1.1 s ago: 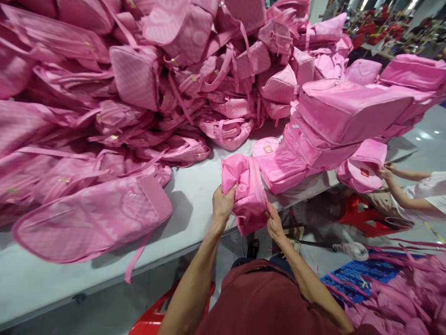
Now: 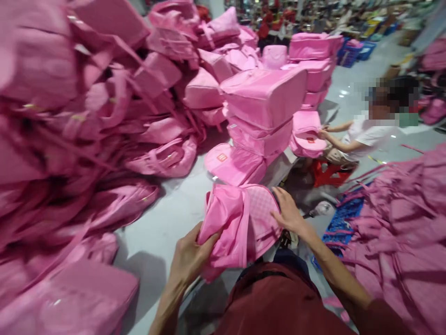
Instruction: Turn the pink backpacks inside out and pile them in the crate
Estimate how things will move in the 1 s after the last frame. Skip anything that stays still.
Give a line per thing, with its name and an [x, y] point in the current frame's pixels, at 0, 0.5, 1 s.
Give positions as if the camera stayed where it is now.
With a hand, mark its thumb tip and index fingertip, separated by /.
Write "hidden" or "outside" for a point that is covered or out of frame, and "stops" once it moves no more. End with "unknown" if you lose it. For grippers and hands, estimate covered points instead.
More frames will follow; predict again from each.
pink backpack: [238, 226] [293, 231] [316, 220]
left hand: [219, 230]/[216, 227] [293, 210]/[293, 200] [309, 215]/[320, 199]
right hand: [270, 213]/[271, 195] [300, 225]/[293, 220] [347, 224]/[341, 221]

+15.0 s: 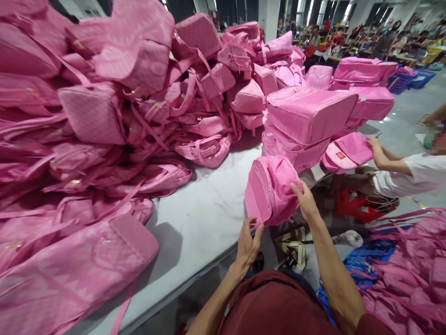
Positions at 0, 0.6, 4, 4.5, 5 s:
pink backpack: [272, 190] [264, 189] [345, 254] [360, 233] [359, 222]
left hand: [262, 226]/[258, 220] [256, 204]/[254, 211] [324, 261]/[334, 254] [337, 215]/[341, 216] [346, 207]/[332, 212]

